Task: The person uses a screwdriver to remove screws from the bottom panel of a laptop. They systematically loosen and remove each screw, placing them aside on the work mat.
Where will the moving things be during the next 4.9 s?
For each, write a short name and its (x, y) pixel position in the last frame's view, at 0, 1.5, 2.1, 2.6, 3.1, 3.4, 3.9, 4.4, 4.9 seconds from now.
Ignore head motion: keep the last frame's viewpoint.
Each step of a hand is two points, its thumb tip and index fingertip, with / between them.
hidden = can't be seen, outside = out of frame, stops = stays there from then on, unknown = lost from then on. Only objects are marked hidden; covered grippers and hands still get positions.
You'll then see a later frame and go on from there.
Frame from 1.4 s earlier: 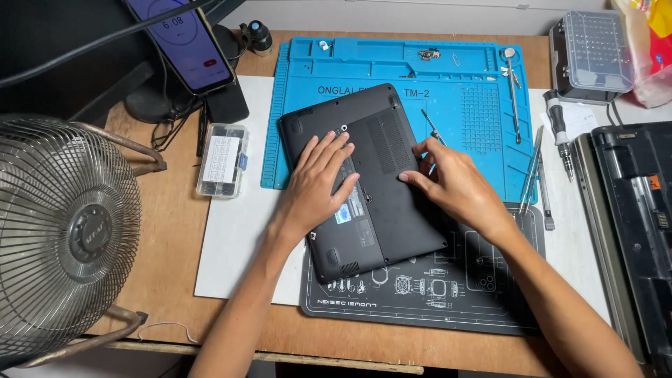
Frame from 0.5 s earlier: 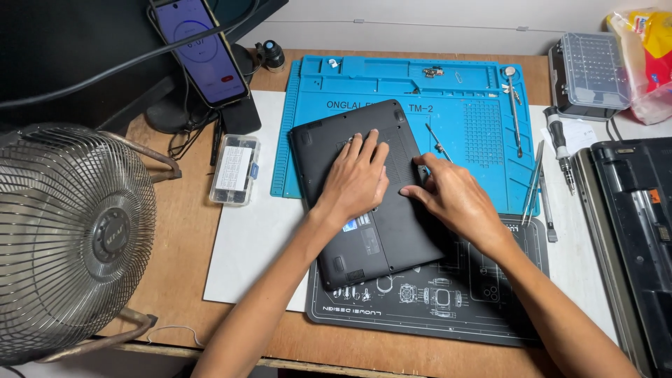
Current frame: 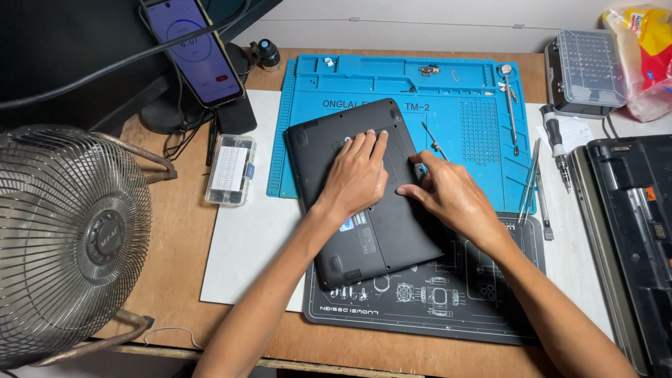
black laptop: (365, 194) (365, 194) (365, 194) (365, 194) (365, 194) (365, 194) (369, 191) (370, 189) (377, 184)
left hand: (379, 165)/(384, 135) (409, 268)/(401, 196) (409, 269)/(404, 198) (410, 272)/(410, 206) (408, 270)/(414, 212) (399, 270)/(408, 221) (396, 271)/(400, 249) (400, 275)/(408, 261) (398, 245)/(405, 234)
right hand: (402, 193)/(411, 163) (427, 251)/(423, 201) (424, 261)/(415, 223) (420, 263)/(425, 192) (423, 257)/(425, 211) (422, 258)/(427, 216) (418, 275)/(425, 220) (447, 235)/(437, 224) (452, 211)/(457, 208)

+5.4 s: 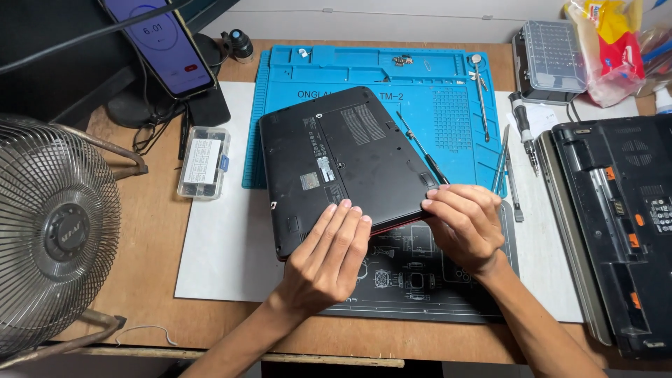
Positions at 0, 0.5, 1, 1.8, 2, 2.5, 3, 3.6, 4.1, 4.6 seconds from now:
black laptop: (348, 171) (350, 174) (346, 178) (344, 184) stops
left hand: (363, 231)/(371, 218) (369, 229)/(368, 224) (361, 238)/(367, 234) (369, 254)/(373, 226) (368, 257)/(373, 228) (371, 259)/(385, 230) (378, 260)/(381, 219) (379, 168)/(382, 148) (378, 160)/(381, 147) (379, 167)/(381, 157)
right hand: (417, 204)/(421, 203) (433, 202)/(425, 186) (400, 216)/(403, 171) (413, 200)/(396, 176) (419, 196)/(394, 178) (421, 193)/(393, 180) (409, 195)/(390, 180) (402, 199)/(390, 178) (400, 198)/(390, 178) (397, 203)/(391, 197)

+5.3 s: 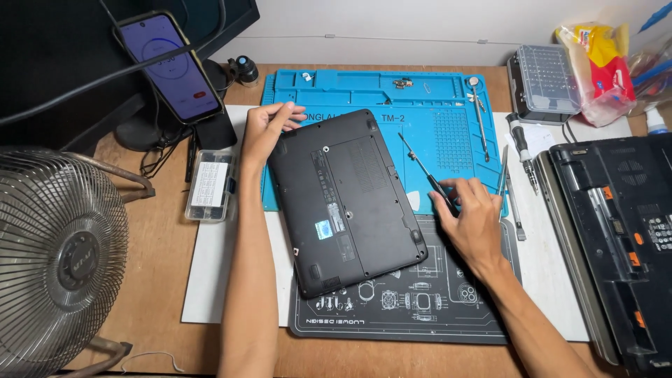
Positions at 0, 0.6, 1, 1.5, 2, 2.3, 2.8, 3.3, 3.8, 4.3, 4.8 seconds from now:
slim screwdriver with black and blue handle: (430, 178) (436, 158) (397, 117) (392, 123) (387, 124) (386, 125) (383, 128) (387, 125) stops
left hand: (294, 103)/(305, 107) (295, 101)/(304, 100) (325, 115)/(327, 93) (355, 128)/(353, 110) (351, 122)/(354, 116) (351, 125)/(354, 121) (348, 127)/(351, 129) (334, 112)/(339, 115) (322, 107)/(320, 107) stops
right hand: (432, 196)/(441, 188) (442, 167)/(443, 163) (404, 122)/(404, 117) (401, 125)/(400, 119) (396, 127)/(395, 120) (394, 128)/(393, 121) (391, 130)/(390, 123) (396, 127)/(395, 123) stops

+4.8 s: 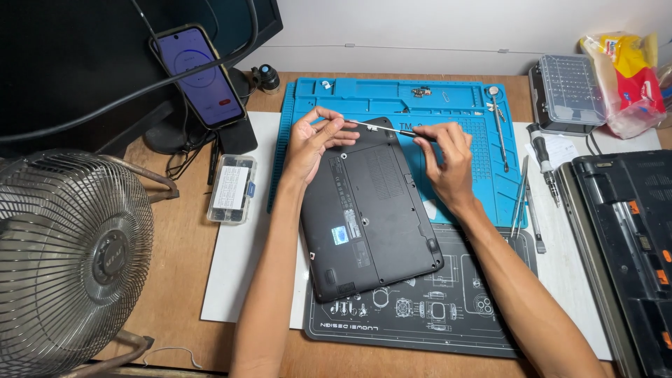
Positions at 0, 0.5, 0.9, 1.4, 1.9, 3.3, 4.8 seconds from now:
slim screwdriver with black and blue handle: (406, 133) (404, 140) (410, 121) (417, 84) (405, 102) stops
left hand: (342, 119)/(341, 117) (347, 123)/(346, 122) (348, 125)/(348, 123) (349, 124)/(344, 97) (354, 123)/(358, 116) stops
right hand: (416, 138)/(413, 130) (404, 144)/(404, 131) (433, 123)/(442, 109) (435, 66)/(480, 29) (412, 90)/(425, 65) (408, 87)/(424, 74) (408, 85)/(420, 72)

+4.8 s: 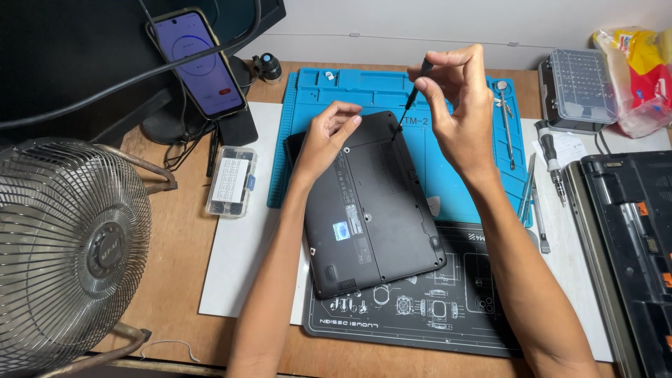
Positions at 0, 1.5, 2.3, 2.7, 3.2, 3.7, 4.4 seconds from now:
slim screwdriver with black and blue handle: (412, 98) (407, 105) (410, 103) (411, 102) (441, 152) (442, 156) (451, 159)
right hand: (419, 78)/(433, 64) (408, 88)/(430, 71) (410, 85)/(433, 69) (412, 88)/(437, 64) (451, 141)/(480, 122) (442, 145)/(479, 120) (453, 146)/(495, 133)

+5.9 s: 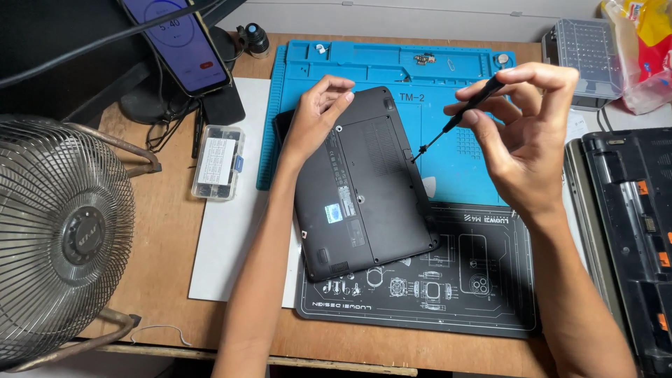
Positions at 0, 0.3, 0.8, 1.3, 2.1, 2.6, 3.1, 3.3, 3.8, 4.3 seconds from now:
slim screwdriver with black and blue handle: (452, 124) (451, 124) (440, 133) (443, 127) (454, 120) (461, 110) (460, 103) (460, 104) (453, 107) (453, 112)
left hand: (352, 94)/(356, 88) (352, 94)/(356, 87) (352, 93)/(356, 87) (352, 94)/(355, 88) (354, 97)/(357, 88) (370, 121)/(378, 116) (386, 140)/(389, 140) (387, 142)/(390, 132) (385, 136)/(386, 135) (382, 133)/(379, 134)
right hand: (468, 110)/(509, 84) (467, 111)/(504, 84) (438, 126)/(477, 100) (462, 114)/(484, 95) (467, 104)/(511, 75) (488, 92)/(544, 71) (495, 89)/(552, 78) (495, 90)/(553, 79) (489, 93)/(545, 85) (487, 96)/(547, 103)

